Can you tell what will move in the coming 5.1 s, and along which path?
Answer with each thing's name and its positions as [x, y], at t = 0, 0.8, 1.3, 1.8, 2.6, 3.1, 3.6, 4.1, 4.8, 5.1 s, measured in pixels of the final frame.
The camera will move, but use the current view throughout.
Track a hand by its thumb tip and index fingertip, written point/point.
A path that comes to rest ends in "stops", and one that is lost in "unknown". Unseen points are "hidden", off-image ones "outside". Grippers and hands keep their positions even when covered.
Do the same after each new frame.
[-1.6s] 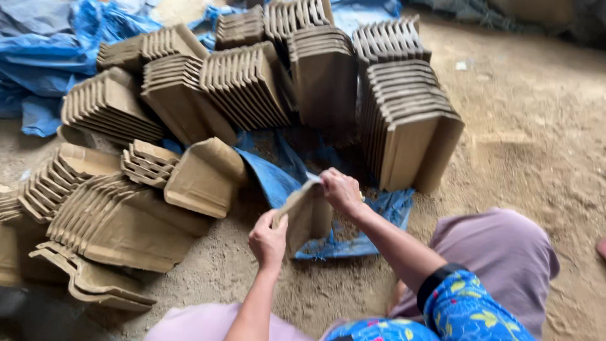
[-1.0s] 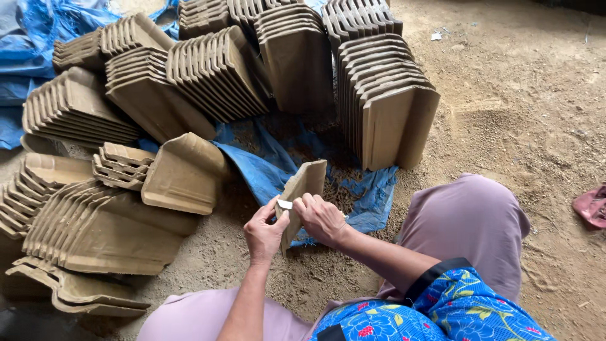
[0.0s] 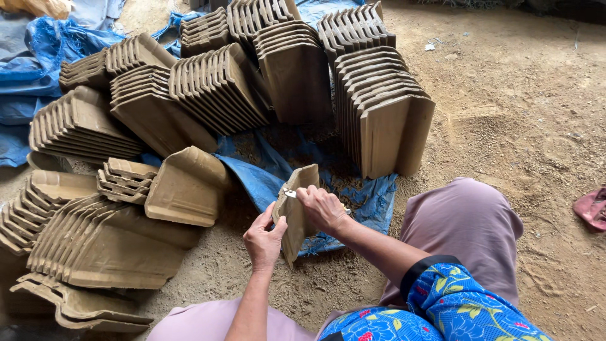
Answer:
small trimming knife: [293, 194] [306, 171] [289, 210] [282, 217] [279, 204] [285, 188] [290, 185] [295, 179] [304, 168] [307, 177]
left hand: [283, 220]/[273, 202] [294, 220]/[284, 203] [288, 216]/[274, 202] [284, 218]/[273, 203] [283, 214]/[272, 202] [279, 213]/[267, 202] [283, 213]/[272, 201] [287, 215]/[275, 202] [292, 218]/[281, 205] [293, 219]/[285, 205]
right hand: [311, 203]/[305, 196] [321, 179]/[318, 177] [298, 216]/[296, 213] [296, 218]/[297, 220] [297, 207]/[295, 207] [302, 194]/[299, 193] [307, 191]/[303, 190] [311, 187]/[308, 187] [320, 172]/[314, 176] [320, 178]/[320, 185]

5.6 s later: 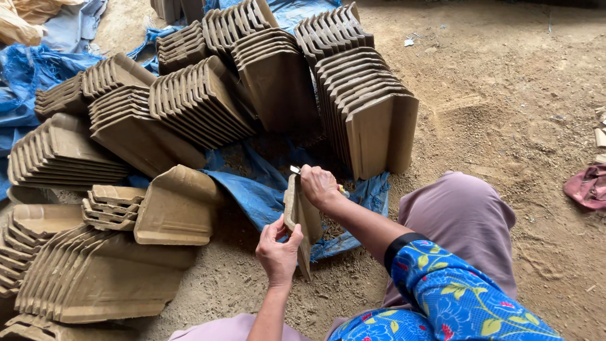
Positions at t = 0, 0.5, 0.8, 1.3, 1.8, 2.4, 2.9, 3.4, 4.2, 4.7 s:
brown clay roof tile: [301, 220] [299, 222] [299, 224] [294, 224] [290, 222] [290, 220] [286, 219] [280, 231] [283, 229] [287, 233]
small trimming knife: [297, 170] [297, 167] [296, 167] [299, 178] [291, 193] [278, 207] [263, 229] [316, 197] [300, 224] [317, 205]
left hand: [296, 227]/[284, 217] [294, 228]/[283, 217] [291, 228]/[280, 218] [279, 229]/[269, 217] [280, 231]/[270, 217] [272, 230]/[262, 217] [261, 230]/[255, 219] [255, 240]/[249, 222] [294, 224]/[284, 219] [306, 228]/[294, 224]
right hand: [311, 174]/[310, 177] [309, 172]/[307, 173] [308, 171]/[305, 175] [299, 178]/[304, 194] [292, 193]/[297, 210] [279, 207]/[289, 225] [266, 229]/[282, 241] [323, 204]/[327, 209] [317, 231]/[316, 234] [328, 215]/[327, 215]

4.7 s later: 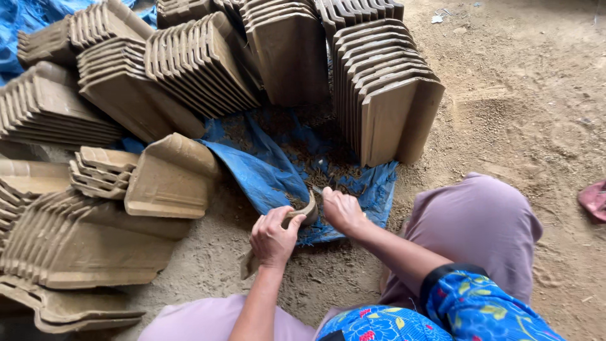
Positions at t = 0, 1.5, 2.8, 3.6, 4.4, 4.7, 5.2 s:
brown clay roof tile: [285, 220] [290, 221] [290, 223] [292, 228] [290, 234] [289, 234] [288, 229]
small trimming knife: [319, 191] [318, 183] [318, 204] [319, 197] [318, 207] stops
left hand: [306, 217]/[293, 211] [307, 220]/[292, 215] [308, 219]/[292, 216] [312, 226]/[293, 226] [315, 234]/[295, 233] [314, 233]/[294, 231] [312, 227]/[293, 227]
right hand: [329, 202]/[328, 203] [317, 186]/[324, 200] [320, 204]/[326, 223] [322, 197]/[329, 214] [321, 207]/[334, 224] [322, 207]/[333, 223] [333, 210]/[327, 211]

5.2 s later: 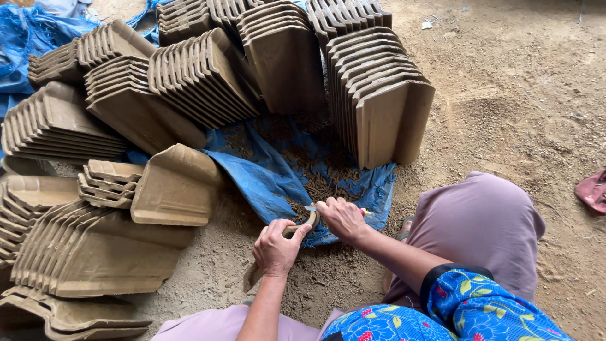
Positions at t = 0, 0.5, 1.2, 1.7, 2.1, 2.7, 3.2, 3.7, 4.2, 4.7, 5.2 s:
brown clay roof tile: [288, 230] [290, 230] [290, 228] [281, 230] [272, 226] [265, 232] [271, 225] [273, 225] [269, 226] stops
small trimming knife: [312, 208] [311, 203] [308, 203] [332, 197] [296, 207] [306, 205] [298, 215] [327, 209] [288, 214] [276, 218] [304, 208]
left hand: [311, 227]/[292, 228] [311, 227]/[294, 226] [312, 224]/[294, 224] [286, 231]/[276, 225] [247, 232]/[251, 225] [270, 244]/[236, 223] [262, 236]/[233, 223] [258, 237]/[233, 224] [265, 233]/[236, 223] [268, 233]/[239, 222] [262, 235]/[233, 222]
right hand: [331, 211]/[325, 212] [326, 209]/[322, 208] [324, 209]/[322, 211] [331, 198]/[337, 206] [305, 216]/[301, 221] [318, 218]/[311, 220] [315, 222]/[309, 223] [334, 208]/[333, 222] [292, 223]/[290, 229] [278, 217]/[285, 228] [316, 215]/[313, 218]

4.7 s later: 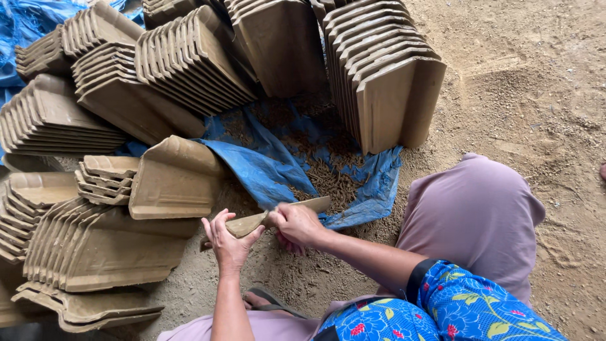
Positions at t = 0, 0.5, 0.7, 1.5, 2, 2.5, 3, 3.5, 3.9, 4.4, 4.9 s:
brown clay roof tile: [264, 221] [264, 219] [269, 217] [264, 219] [264, 221] [272, 242] [280, 206] [295, 197] stops
small trimming knife: [270, 213] [302, 198] [309, 196] [305, 200] [296, 187] [302, 192] [308, 198] [274, 209] [276, 206] [273, 208] [285, 199]
left hand: [264, 227]/[234, 216] [257, 229]/[228, 217] [254, 229]/[227, 216] [259, 229]/[231, 216] [269, 226]/[235, 206] [241, 233]/[238, 234] [271, 231]/[270, 216] [274, 237]/[276, 230] [277, 222]/[275, 227] [277, 219]/[275, 216] [277, 216]/[272, 209]
right hand: [271, 212]/[280, 222] [314, 205]/[312, 208] [323, 205]/[319, 203] [310, 211]/[317, 211] [296, 211]/[296, 196] [299, 255]/[308, 256] [304, 206]/[320, 206] [294, 213]/[291, 211] [295, 209]/[293, 208] [297, 210]/[291, 209] [306, 202]/[299, 202]

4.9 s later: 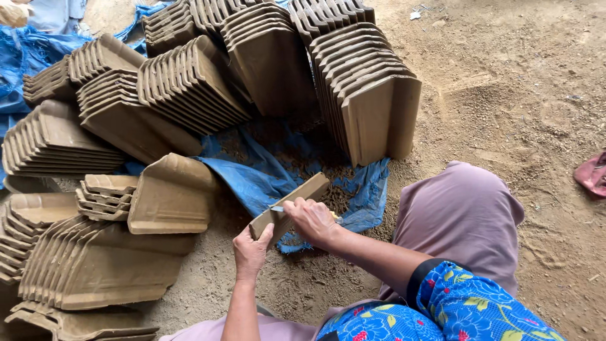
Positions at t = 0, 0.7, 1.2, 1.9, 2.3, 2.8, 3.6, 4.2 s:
brown clay roof tile: [289, 208] [281, 215] [272, 217] [275, 219] [279, 217] [287, 212] [260, 228] [254, 236]
small trimming knife: [279, 209] [317, 177] [314, 181] [307, 175] [286, 195] [242, 229] [300, 188] [301, 198]
left hand: [272, 226]/[267, 220] [260, 229]/[257, 224] [246, 232]/[242, 229] [258, 233]/[251, 225] [271, 232]/[265, 225] [272, 247]/[263, 244] [224, 234]/[220, 242] [213, 242]/[208, 252]
right hand: [299, 212]/[293, 212] [327, 183]/[328, 184] [325, 192]/[320, 189] [310, 178]/[306, 188] [285, 196]/[283, 212] [248, 240]/[259, 237] [311, 197]/[309, 195] [313, 205]/[309, 204]

